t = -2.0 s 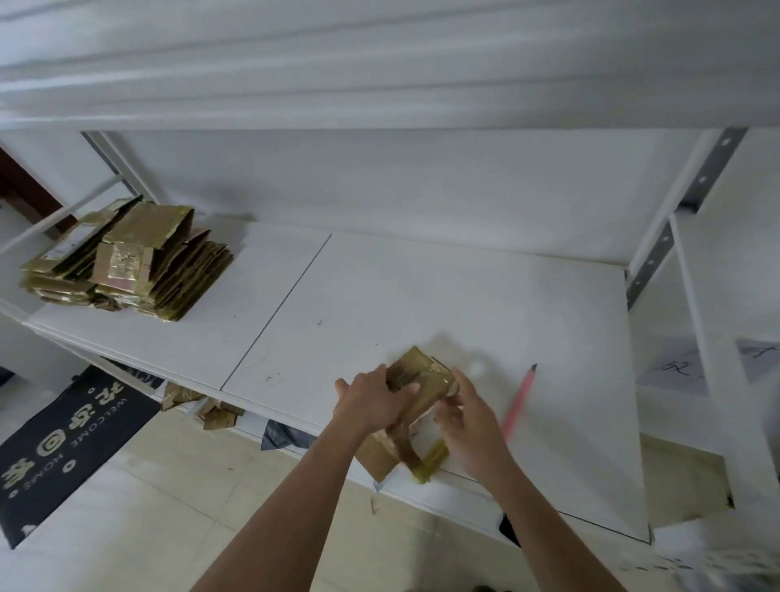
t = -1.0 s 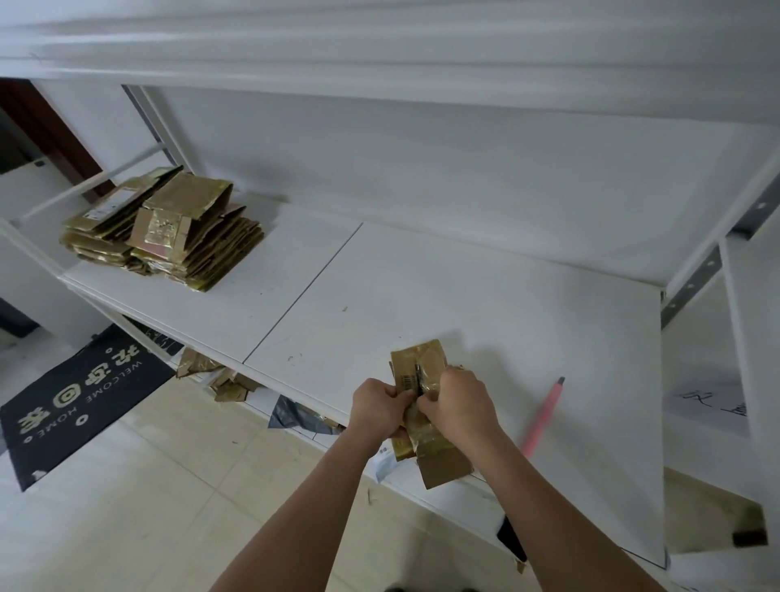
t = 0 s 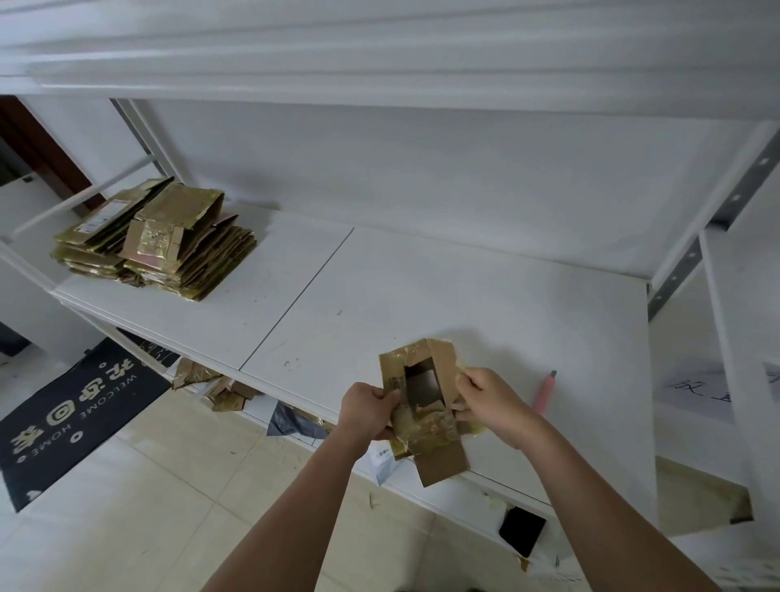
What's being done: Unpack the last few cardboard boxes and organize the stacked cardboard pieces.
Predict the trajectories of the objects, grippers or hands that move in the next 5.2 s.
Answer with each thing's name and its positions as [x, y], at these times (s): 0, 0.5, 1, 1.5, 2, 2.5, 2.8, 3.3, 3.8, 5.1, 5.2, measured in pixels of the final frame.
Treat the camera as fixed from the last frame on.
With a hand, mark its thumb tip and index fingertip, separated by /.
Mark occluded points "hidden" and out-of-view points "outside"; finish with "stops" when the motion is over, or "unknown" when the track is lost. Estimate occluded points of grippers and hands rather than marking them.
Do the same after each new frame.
small brown "moody" cardboard box: [424, 405] [415, 405] [426, 408] [424, 408] [437, 404] [446, 397] [442, 392] [439, 386] stops
pink utility knife: [544, 393] [544, 393] [544, 393] [544, 393] [544, 393] [572, 412] [578, 422] [538, 423] [542, 438] [542, 426] [549, 431]
left hand: [396, 390]/[400, 408] [394, 396]/[384, 387] [427, 386]/[410, 393] [415, 382]/[404, 379] [425, 418]/[417, 362] [445, 413]/[443, 393] [444, 410]/[446, 391] [445, 405]/[446, 383] stops
right hand: [453, 376]/[450, 399] [438, 383]/[432, 376] [441, 389]/[440, 377] [439, 390]/[439, 374] [559, 420]/[539, 380] [553, 398]/[557, 401] [532, 399]/[528, 398] [492, 400]/[495, 409] [490, 413]/[496, 423] [488, 405]/[495, 415] [494, 411]/[501, 422]

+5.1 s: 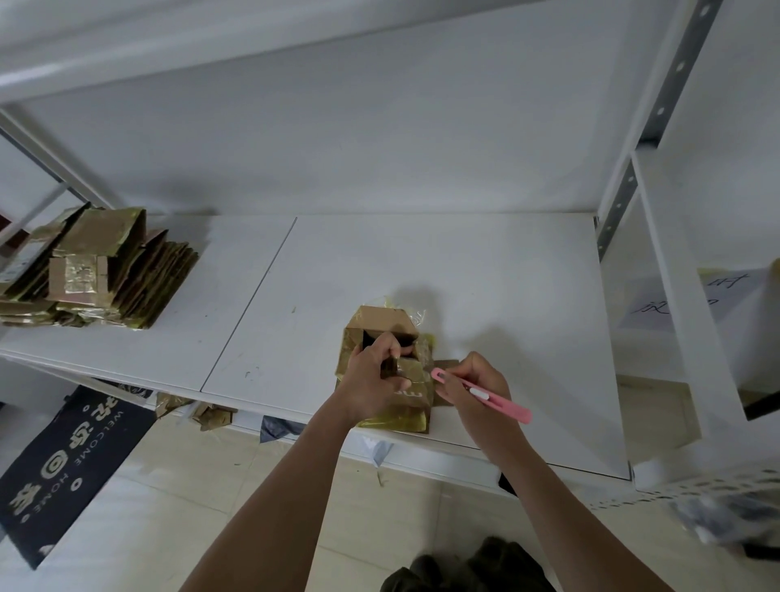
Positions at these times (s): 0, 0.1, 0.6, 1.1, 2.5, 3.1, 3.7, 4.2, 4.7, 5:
small brown "moody" cardboard box: [390, 369] [390, 369] [391, 368] [390, 368] [367, 375] [373, 341] [382, 328] [400, 324] [383, 329] [369, 326]
pink utility knife: [481, 394] [487, 399] [493, 399] [498, 404] [500, 374] stops
left hand: [404, 384]/[396, 362] [403, 382]/[397, 361] [403, 382]/[396, 360] [401, 380]/[396, 364] [341, 373]/[344, 367] [323, 357]/[356, 341] [337, 351]/[367, 343] [365, 350]/[318, 327] [359, 347]/[341, 334] [328, 389]/[331, 341]
right hand: [444, 377]/[451, 385] [449, 382]/[457, 392] [448, 385]/[462, 396] [492, 367]/[486, 328] [373, 371]/[381, 353] [416, 339]/[423, 322] [413, 341]/[418, 310] [441, 319]/[442, 342] [440, 331]/[427, 303] [464, 351]/[415, 321]

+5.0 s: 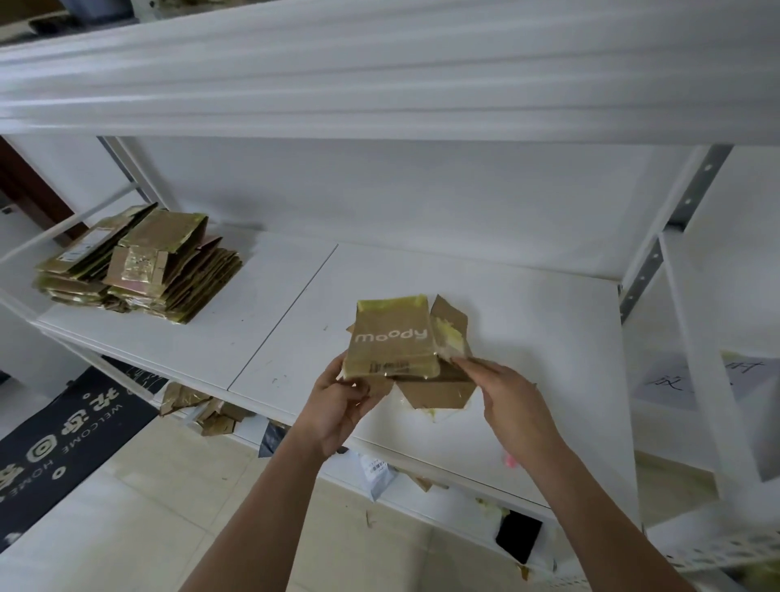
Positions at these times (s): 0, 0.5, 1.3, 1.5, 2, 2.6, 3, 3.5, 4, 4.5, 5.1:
small brown "moody" cardboard box: [408, 349] [408, 393] [402, 422] [402, 433] [400, 430] [401, 429] [390, 409] [275, 386] [80, 397] [99, 293] [133, 247]
left hand: [361, 402]/[370, 358] [357, 406]/[359, 408] [358, 425]/[356, 407] [351, 433]/[350, 398] [398, 454]/[378, 397] [395, 452]/[364, 393] [350, 415]/[347, 407] [252, 420]/[247, 419] [31, 437]/[29, 426] [43, 320]/[51, 317] [73, 243]/[70, 248]
right hand: [494, 386]/[452, 351] [469, 440]/[459, 438] [430, 405]/[441, 379] [434, 412]/[450, 383] [423, 404]/[429, 373] [410, 412]/[428, 377] [412, 406]/[444, 364] [320, 381]/[332, 359] [129, 375]/[167, 360] [131, 304]/[157, 282] [173, 262]/[196, 254]

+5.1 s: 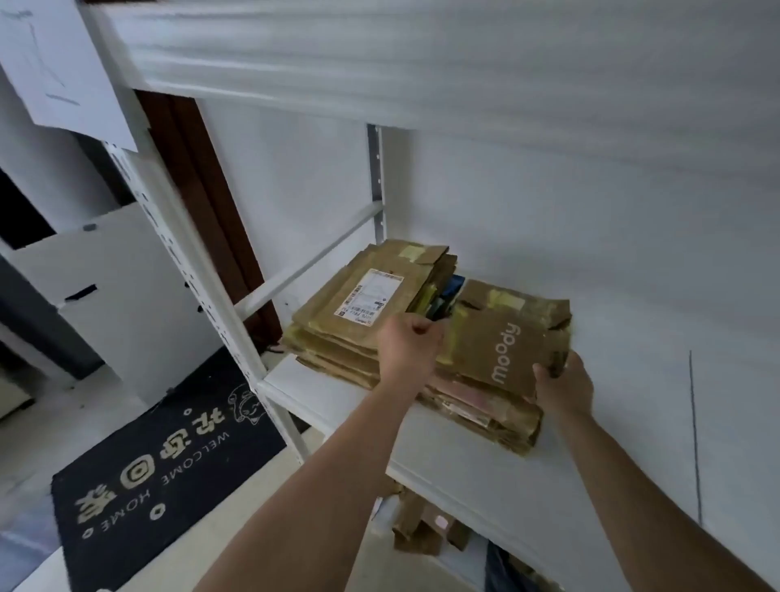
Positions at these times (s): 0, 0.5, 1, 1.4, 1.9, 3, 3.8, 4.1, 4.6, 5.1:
small brown "moody" cardboard box: [503, 338] [500, 337] [502, 351] [512, 356] [524, 389] [518, 397] [520, 403] [519, 405] [514, 402] [506, 396]
stack of small flattened cardboard boxes: [485, 406] [485, 406] [486, 409] [493, 413] [506, 456] [499, 456] [500, 460] [499, 463] [499, 459] [489, 452]
left hand: [436, 324]/[447, 336] [462, 352]/[455, 316] [470, 370]/[452, 331] [487, 377]/[464, 341] [491, 420]/[477, 374] [476, 453]/[479, 388] [481, 463]/[484, 386] [478, 415]/[470, 390] [475, 410]/[472, 361] [478, 382]/[469, 347]
right hand: [536, 364]/[559, 352] [537, 364]/[565, 352] [538, 375]/[560, 363] [550, 382]/[563, 370] [567, 418]/[588, 405] [519, 472]/[553, 421] [571, 498]/[555, 444] [544, 447]/[571, 420] [551, 410]/[588, 390] [540, 412]/[585, 394]

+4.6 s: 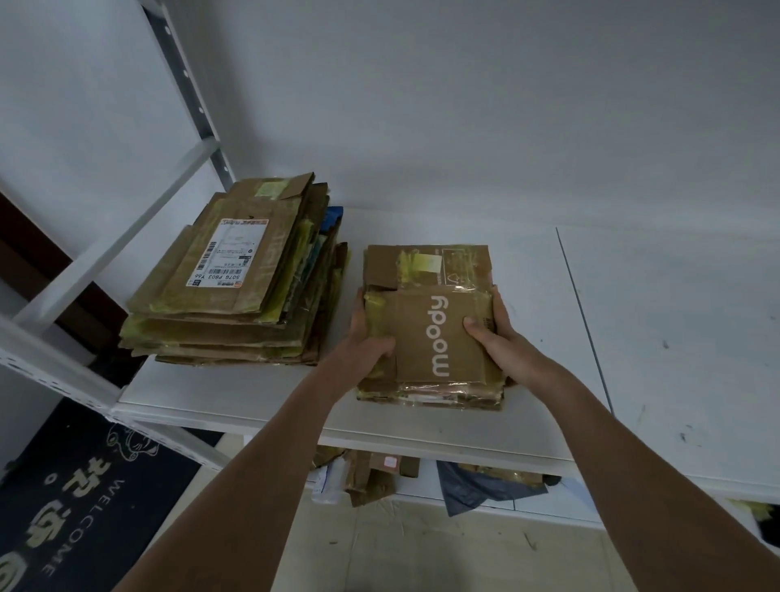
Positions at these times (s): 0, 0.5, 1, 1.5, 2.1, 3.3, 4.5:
small brown "moody" cardboard box: [429, 317] [419, 316] [420, 312] [421, 307] [422, 311] [422, 282] [424, 282]
stack of small flattened cardboard boxes: [429, 380] [418, 377] [420, 375] [419, 372] [420, 372] [388, 342] [388, 342]
stack of large flattened cardboard with white shipping label: [236, 271] [236, 271] [236, 271] [236, 271] [236, 271] [243, 272] [262, 263]
left hand: [393, 340]/[375, 290] [388, 310]/[368, 277] [406, 390]/[354, 282] [397, 385]/[363, 278] [397, 318]/[381, 285] [191, 268]/[195, 256] [154, 259]/[158, 238]
right hand: [465, 312]/[492, 282] [455, 318]/[490, 287] [454, 311]/[490, 277] [449, 309]/[479, 279] [426, 319]/[449, 281] [378, 277]/[392, 246] [278, 248]/[291, 239]

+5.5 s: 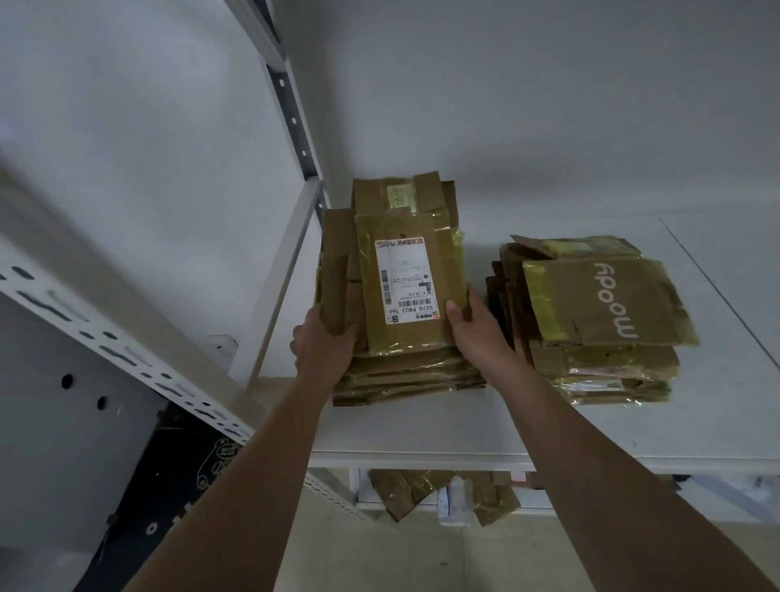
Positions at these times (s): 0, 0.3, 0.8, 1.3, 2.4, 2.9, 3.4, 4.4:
stack of large flattened cardboard with white shipping label: [400, 293] [396, 299] [398, 297] [405, 285] [396, 308] [405, 334] [410, 336] [414, 340]
left hand: [357, 321]/[323, 307] [347, 328]/[326, 319] [333, 302]/[345, 293] [368, 285]/[356, 269] [347, 335]/[315, 328] [352, 355]/[328, 344] [365, 337]/[340, 308] [514, 322]/[513, 293]
right hand: [449, 297]/[458, 277] [443, 289]/[450, 273] [449, 271]/[458, 256] [455, 263]/[462, 256] [450, 316]/[463, 304] [466, 363]/[483, 351] [453, 362]/[478, 328] [619, 293]/[672, 265]

